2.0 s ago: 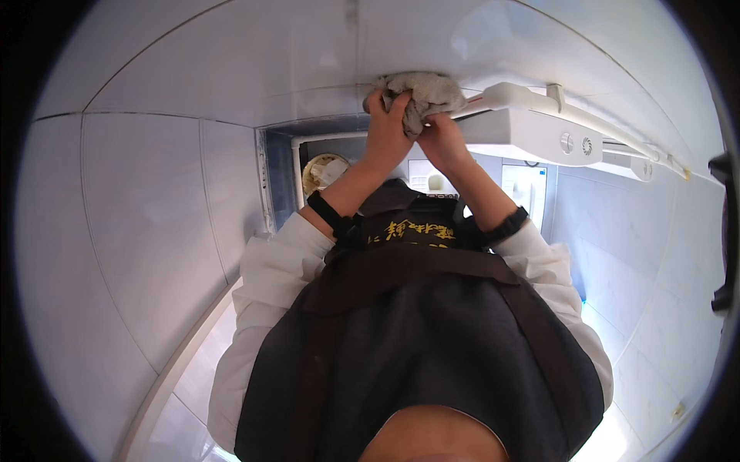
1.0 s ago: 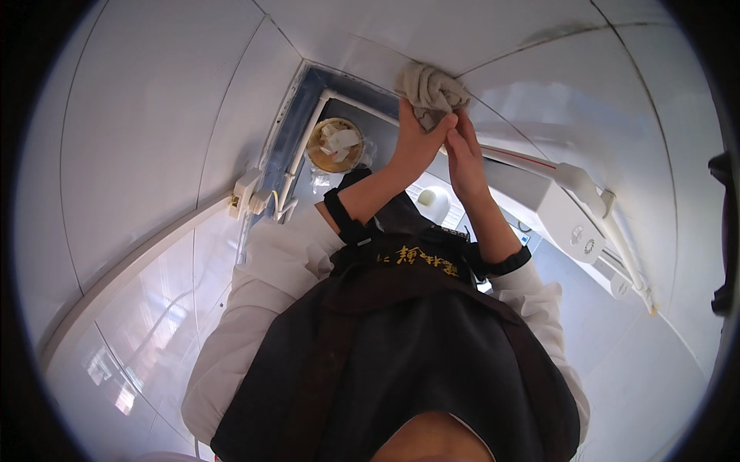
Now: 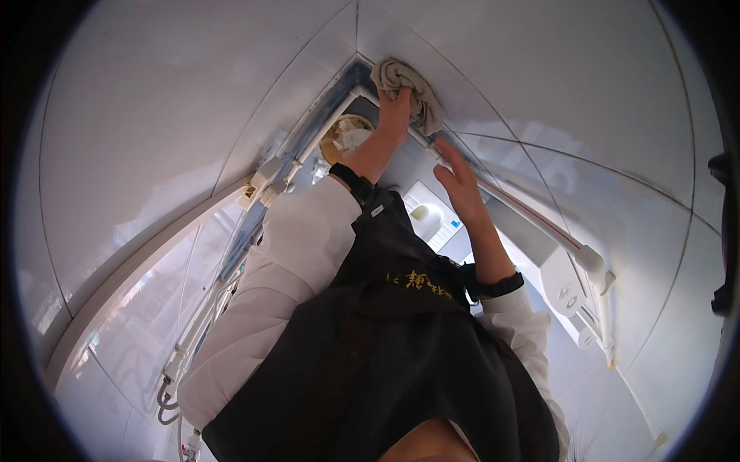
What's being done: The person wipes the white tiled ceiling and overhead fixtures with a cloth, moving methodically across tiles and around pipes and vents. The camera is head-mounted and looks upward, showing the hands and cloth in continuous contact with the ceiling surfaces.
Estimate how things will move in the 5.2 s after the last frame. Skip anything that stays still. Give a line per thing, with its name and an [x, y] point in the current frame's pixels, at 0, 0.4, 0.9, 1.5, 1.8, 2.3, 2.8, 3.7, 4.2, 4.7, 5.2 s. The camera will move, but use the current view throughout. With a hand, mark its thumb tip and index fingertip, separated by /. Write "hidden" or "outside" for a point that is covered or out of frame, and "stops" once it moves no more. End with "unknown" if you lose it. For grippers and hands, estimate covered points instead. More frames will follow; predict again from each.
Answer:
grey-beige cleaning cloth: [408, 91] [381, 68] [455, 129] [487, 168] [510, 177] [580, 202] [620, 249] [640, 299] [683, 348] [702, 362] [699, 361]
left hand: [410, 83]/[391, 75] [379, 58]/[351, 59] [453, 128]/[453, 116] [502, 170]/[502, 167] [518, 173]/[517, 166] [581, 208]/[578, 181] [622, 261]/[628, 236] [628, 324]/[637, 300] [671, 366]/[681, 343] [667, 375]/[702, 361] [680, 351]/[695, 371]
right hand: [437, 167]/[438, 141] [439, 169]/[433, 154] [469, 181]/[461, 167] [504, 228]/[496, 211] [513, 235]/[507, 218] [532, 268]/[534, 244] [572, 310]/[618, 306] [598, 296]/[631, 311] [647, 334]/[675, 359] [661, 350]/[686, 372] [668, 366]/[678, 379]

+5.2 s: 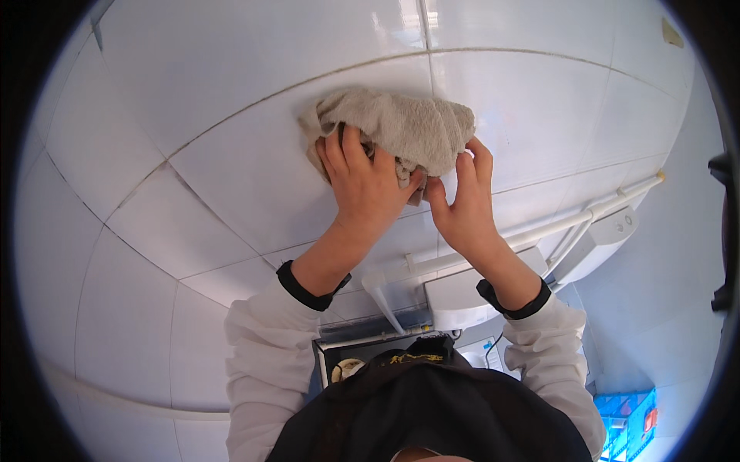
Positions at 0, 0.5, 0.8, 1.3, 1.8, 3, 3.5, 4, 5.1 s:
grey-beige cleaning cloth: [391, 136] [341, 24] [350, 84] [372, 148] [245, 85] [178, 170] [211, 195] [190, 217] [177, 229]
left hand: [417, 168]/[390, 141] [352, 57]/outside [358, 113]/[341, 49] [383, 179]/[387, 123] [269, 90]/[221, 39] [197, 178]/[158, 159] [236, 203]/[220, 179] [211, 228]/[185, 207] [197, 229]/[160, 225]
right hand: [435, 178]/[447, 146] [414, 89]/[396, 20] [417, 131]/[391, 77] [429, 136]/[423, 79] [398, 141]/[385, 87] [275, 177]/[243, 142] [243, 186]/[209, 159] [235, 208]/[203, 185] [286, 264]/[257, 244]

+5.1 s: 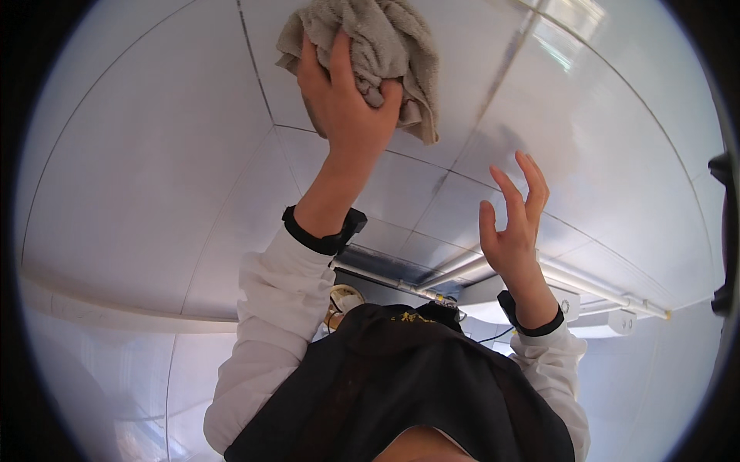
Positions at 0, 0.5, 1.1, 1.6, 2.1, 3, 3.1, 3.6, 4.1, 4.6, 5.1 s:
grey-beige cleaning cloth: [364, 64] [479, 147] [556, 193] [556, 208] [465, 163] [522, 207] [526, 207] [548, 212] [499, 289] [555, 304] [559, 307]
left hand: [388, 84]/[349, 41] [490, 181]/[496, 142] [552, 217]/[586, 209] [550, 227]/[578, 229] [469, 187]/[463, 156] [515, 219]/[536, 203] [518, 220]/[537, 204] [541, 218]/[546, 203] [502, 292]/[494, 275] [561, 300]/[553, 290] [512, 301]/[508, 299]
right hand: [490, 206]/[492, 169] [521, 248]/[531, 222] [555, 270]/[567, 250] [563, 279]/[575, 261] [554, 287]/[560, 272] [567, 357]/[571, 349] [566, 358]/[571, 350] [590, 322]/[594, 313] [587, 325]/[589, 315] [545, 322]/[563, 298] [545, 316]/[564, 296]

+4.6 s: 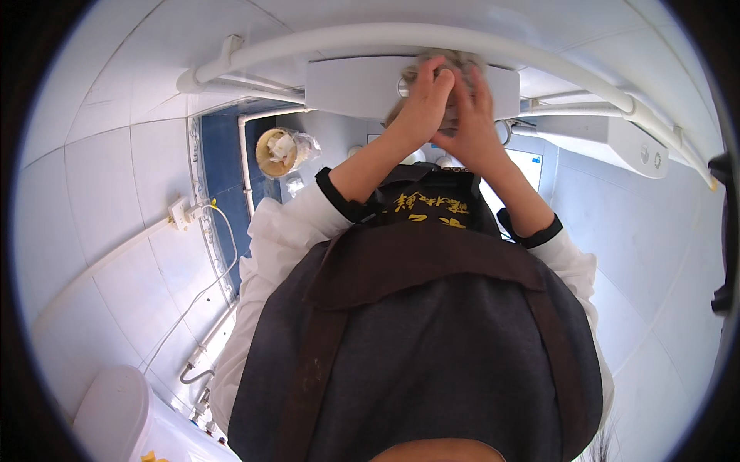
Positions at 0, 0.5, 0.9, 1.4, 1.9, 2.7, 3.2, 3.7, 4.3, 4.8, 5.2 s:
grey-beige cleaning cloth: [443, 88] [468, 94] [353, 91] [494, 100] [334, 86] [607, 121] [357, 37] [248, 59] [591, 85] [534, 45] [630, 84]
left hand: [448, 80]/[443, 63] [338, 101]/[349, 97] [305, 103]/[309, 101] [329, 104]/[336, 104] [289, 115]/[296, 115] [352, 88]/[359, 87] [342, 103]/[345, 99] [315, 115]/[320, 113] [362, 103]/[367, 101] [376, 93]/[381, 92] [405, 87]/[411, 87]
right hand: [436, 122]/[453, 74] [443, 112]/[475, 73] [352, 120]/[329, 88] [503, 115]/[501, 84] [321, 116]/[297, 89] [604, 153]/[625, 125] [347, 70]/[299, 48] [250, 81]/[214, 80] [588, 106]/[616, 81] [551, 58]/[573, 37] [609, 83]/[652, 83]

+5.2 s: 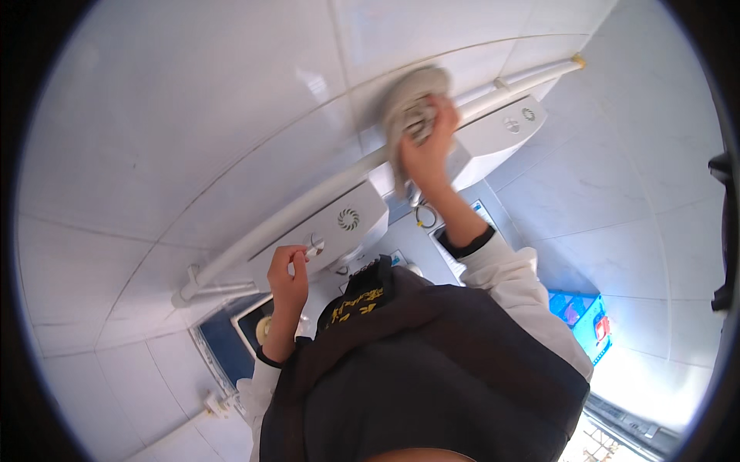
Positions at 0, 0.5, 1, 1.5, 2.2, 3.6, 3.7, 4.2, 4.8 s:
grey-beige cleaning cloth: [414, 118] [455, 92] [421, 85] [406, 70] [366, 87] [259, 124] [228, 81] [229, 179] [126, 189]
left hand: [298, 252]/[302, 250] [302, 230]/[306, 228] [310, 201]/[316, 201] [301, 196]/[306, 193] [283, 198]/[286, 194] [224, 223]/[198, 209] [218, 223]/[191, 210] [196, 240]/[167, 234] [145, 249]/[112, 250]
right hand: [404, 134]/[423, 98] [455, 91]/[475, 63] [400, 96]/[427, 54] [388, 101]/[396, 65] [355, 113]/[334, 108] [263, 145]/[228, 169] [239, 104]/[187, 120] [235, 206]/[211, 226] [132, 203]/[108, 240]

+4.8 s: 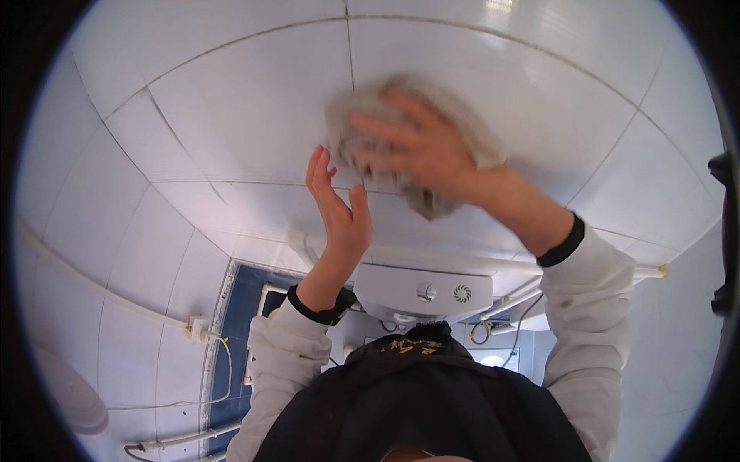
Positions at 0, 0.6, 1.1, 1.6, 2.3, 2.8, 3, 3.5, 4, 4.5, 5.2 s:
grey-beige cleaning cloth: [410, 139] [519, 51] [590, 64] [572, 149] [615, 178] [691, 107] [672, 157] [668, 51] hidden hidden hidden
left hand: [357, 183]/[325, 152] [384, 173]/[355, 133] [444, 161]/[427, 110] [515, 160]/[509, 109] [601, 175]/[618, 135] [637, 125]/[652, 94] [635, 126]/[651, 95] [640, 68]/[654, 21] [627, 56]/[633, 9] [627, 49]/[626, 2] outside
right hand: [395, 149]/[358, 147] [482, 36]/outside [569, 65]/[575, 7] [556, 159]/[555, 142] [600, 183]/[613, 156] unknown

